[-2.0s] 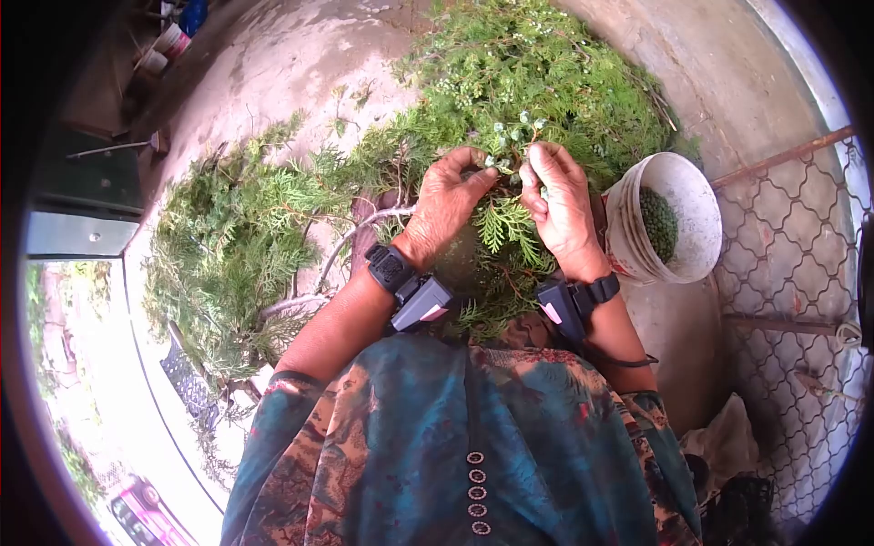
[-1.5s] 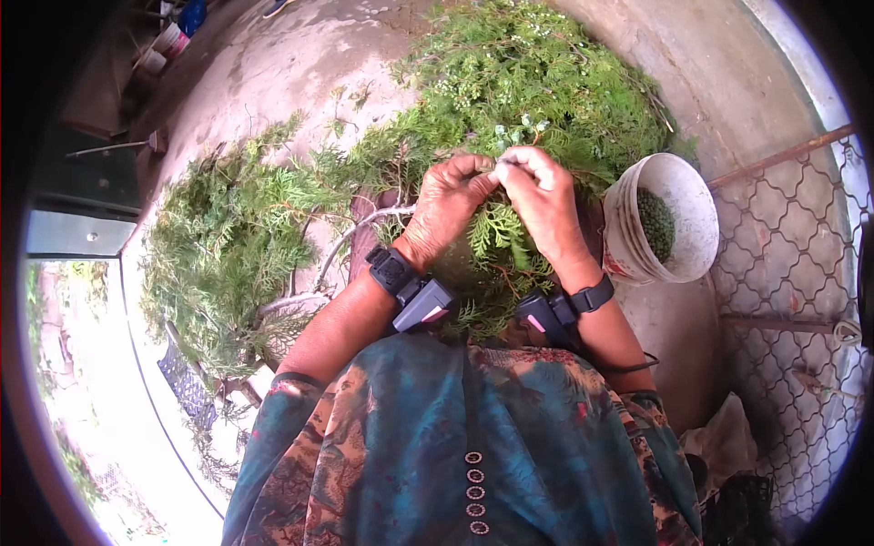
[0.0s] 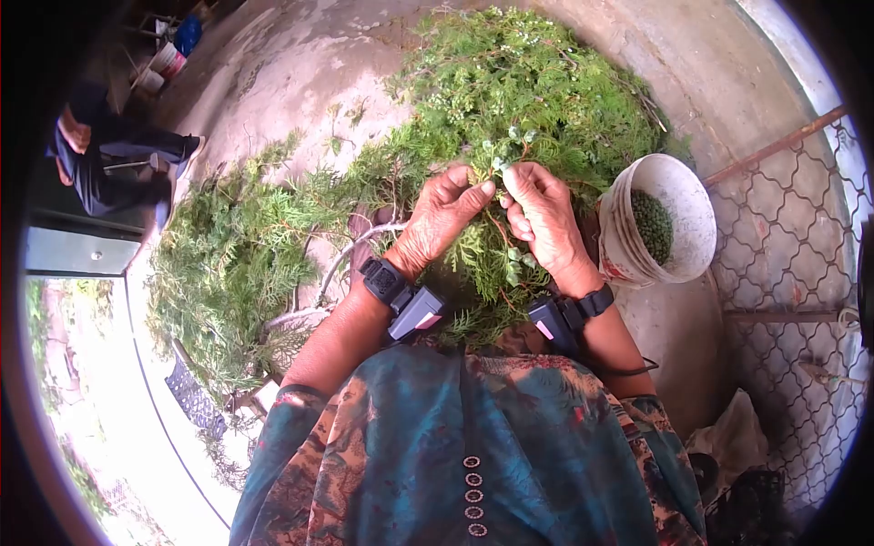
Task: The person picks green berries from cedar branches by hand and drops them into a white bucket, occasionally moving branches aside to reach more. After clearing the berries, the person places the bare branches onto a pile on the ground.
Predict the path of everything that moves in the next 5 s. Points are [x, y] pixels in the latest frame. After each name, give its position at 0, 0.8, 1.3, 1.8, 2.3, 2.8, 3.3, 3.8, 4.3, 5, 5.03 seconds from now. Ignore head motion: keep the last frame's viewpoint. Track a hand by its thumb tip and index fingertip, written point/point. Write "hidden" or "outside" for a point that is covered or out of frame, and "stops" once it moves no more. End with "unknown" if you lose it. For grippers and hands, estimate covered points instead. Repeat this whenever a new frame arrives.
cedar branch with green berries: [497, 218] [495, 212] [517, 209] [511, 218] [498, 226] [496, 232] [500, 234] [508, 232] [518, 244] [530, 242] [530, 242]
left hand: [491, 189]/[499, 183] [491, 186]/[497, 190] [487, 181]/[495, 183] [492, 183]/[489, 195] [487, 197]/[488, 201] [492, 201]/[493, 205] [500, 211]/[503, 215] [496, 194]/[496, 198] [519, 249]/[523, 227] [522, 241]/[522, 237] [522, 240]/[522, 237]
right hand: [515, 172]/[513, 181] [508, 176]/[508, 183] [722, 174]/[716, 170] [671, 172]/[666, 169] [502, 195]/[501, 181] [508, 204]/[510, 200] [505, 219]/[517, 215] [558, 236]/[550, 236] [540, 244]/[540, 247] [566, 228]/[563, 229] [566, 228]/[563, 229]

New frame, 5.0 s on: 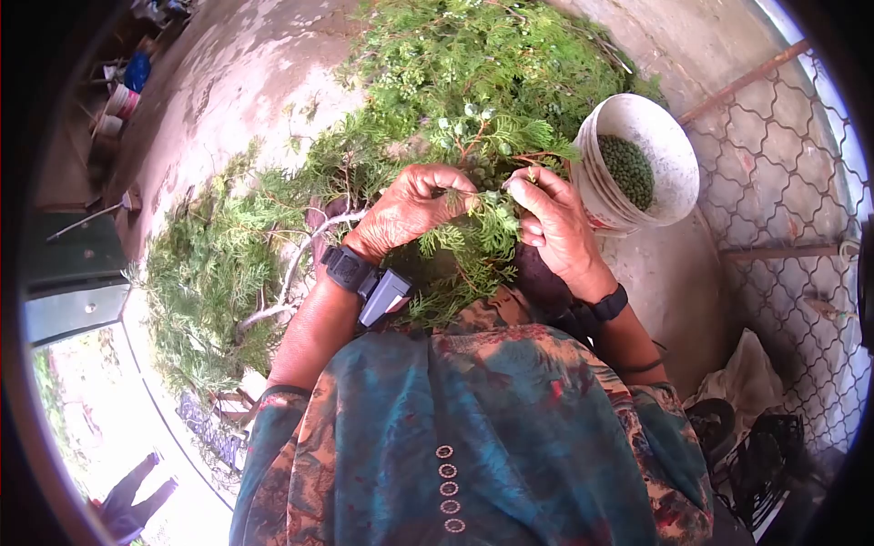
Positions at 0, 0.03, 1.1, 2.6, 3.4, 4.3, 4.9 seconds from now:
cedar branch with green berries: [483, 205] [484, 205] [485, 196] [484, 194] [473, 204] [457, 207] [431, 194]
left hand: [475, 206]/[474, 202] [475, 205]/[474, 201] [459, 200]/[472, 195] [469, 193]/[472, 187] [471, 192]/[473, 191] [425, 168]/[438, 199] [383, 136]/[387, 184]
right hand: [519, 184]/[517, 186] [519, 183]/[517, 185] [635, 142]/[618, 139] [606, 211]/[595, 187] [506, 182]/[508, 177] [505, 184]/[500, 188] [477, 179]/[483, 165]

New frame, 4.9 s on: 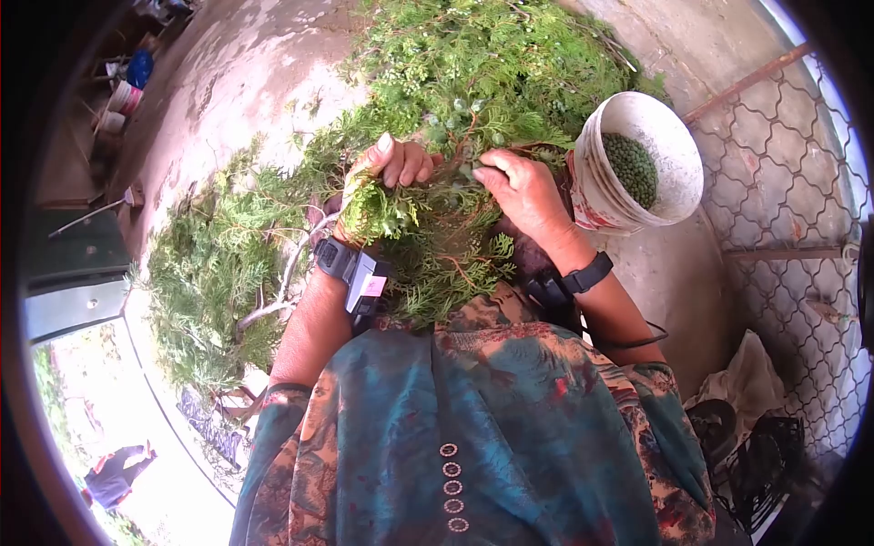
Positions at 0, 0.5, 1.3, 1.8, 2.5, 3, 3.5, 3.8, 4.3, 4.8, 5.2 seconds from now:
cedar branch with green berries: [430, 191] [415, 186] [388, 173] [389, 170] [396, 169] [394, 163] [409, 166] [405, 160] [391, 153] [403, 150] [427, 143]
handful of green berries: hidden [519, 186] hidden hidden hidden hidden hidden [491, 156] hidden hidden hidden
left hand: [381, 132]/[385, 180] [368, 122]/[371, 171] [365, 113]/[378, 148] [386, 115]/[394, 153] [393, 120]/[402, 145] [387, 115]/[390, 141] [388, 112]/[394, 145] [386, 114]/[394, 141] [390, 116]/[394, 141] [432, 158]/[424, 144] [440, 164]/[438, 119]
right hand: [477, 176]/[484, 162] [516, 157]/[502, 163] [413, 187]/[410, 165] [414, 183]/[407, 178] [414, 198]/[411, 172] [413, 179]/[413, 171] [499, 93]/[495, 108] [493, 97]/[475, 137] [414, 189]/[408, 160] [409, 184]/[414, 154] [452, 169]/[447, 179]

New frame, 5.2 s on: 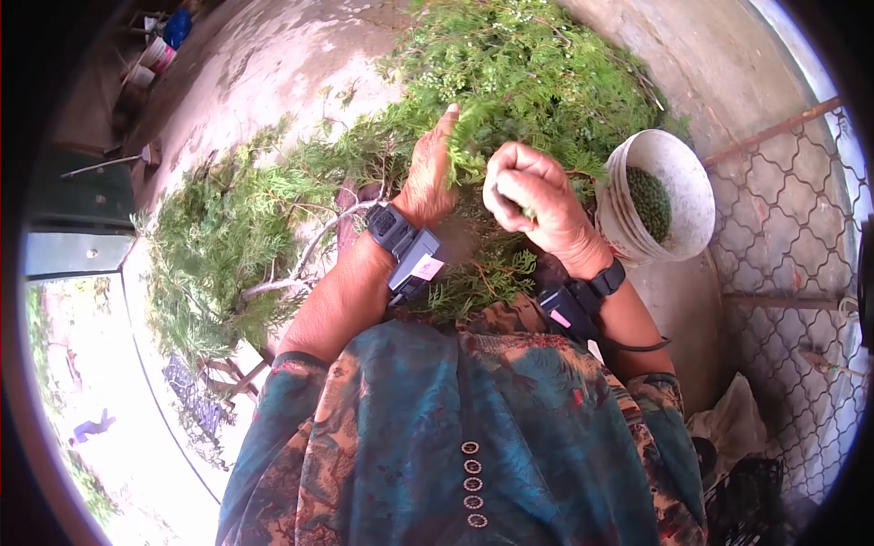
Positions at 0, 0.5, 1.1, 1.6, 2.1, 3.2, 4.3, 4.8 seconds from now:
cedar branch with green berries: [472, 147] [464, 152] [502, 163] [493, 179] [491, 206] [477, 204] stops
left hand: [481, 170]/[487, 126] [470, 131]/[475, 145] [490, 128]/[509, 133] [466, 144]/[468, 150] [464, 176]/[469, 166] [462, 176]/[468, 166] [466, 174]/[476, 154] [471, 175]/[480, 155]
right hand: [504, 173]/[497, 182] [467, 167]/[466, 153] [536, 169]/[521, 174] [689, 179]/[696, 180] [527, 180]/[530, 170] [523, 150]/[522, 155] [489, 176]/[489, 165] [489, 190]/[490, 163]

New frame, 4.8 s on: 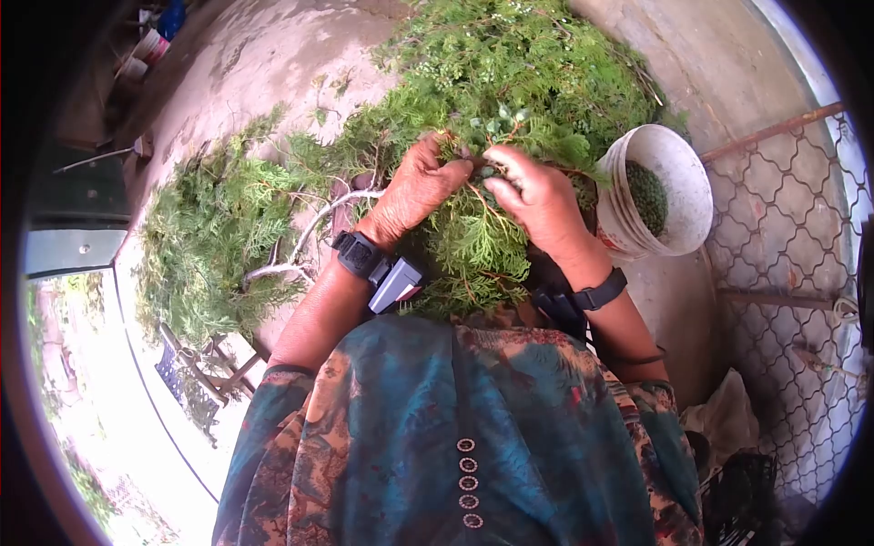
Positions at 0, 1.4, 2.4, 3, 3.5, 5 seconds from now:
cedar branch with green berries: [485, 198] [495, 191] [503, 189] [505, 185] [500, 185] [500, 177]
handful of green berries: hidden hidden hidden [572, 186] hidden [537, 208]
right hand: [491, 181]/[493, 153] [510, 187]/[510, 177] [522, 183]/[516, 177] [578, 176]/[567, 173] [513, 185]/[519, 194] [542, 190]/[531, 194]

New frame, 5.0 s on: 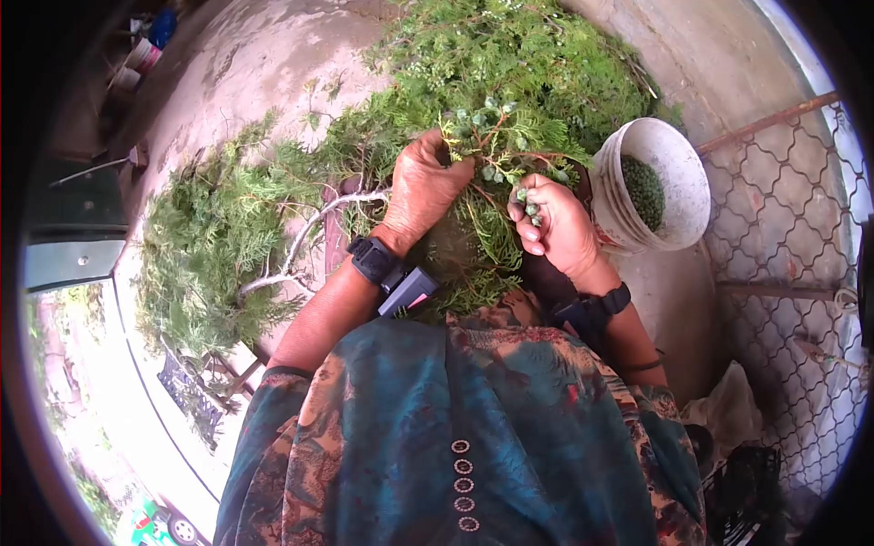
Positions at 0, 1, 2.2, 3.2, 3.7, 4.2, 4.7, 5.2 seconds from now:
cedar branch with green berries: [492, 177] [498, 176] [512, 181] [515, 177] [522, 193] stops
handful of green berries: [530, 209] hidden [676, 175] hidden hidden hidden hidden hidden
left hand: [469, 162]/[466, 152] [472, 166]/[472, 151] [470, 168]/[473, 158] [496, 158]/[494, 151] [503, 173]/[501, 169] [502, 176]/[505, 168] [498, 168]/[496, 165] [505, 177]/[501, 172]
right hand: [534, 190]/[523, 195] [506, 190]/[506, 189] [690, 160]/[678, 153] [601, 151]/[589, 158] [541, 136]/[544, 123] [536, 152]/[538, 137] [585, 133]/[569, 139] [540, 131]/[538, 128]

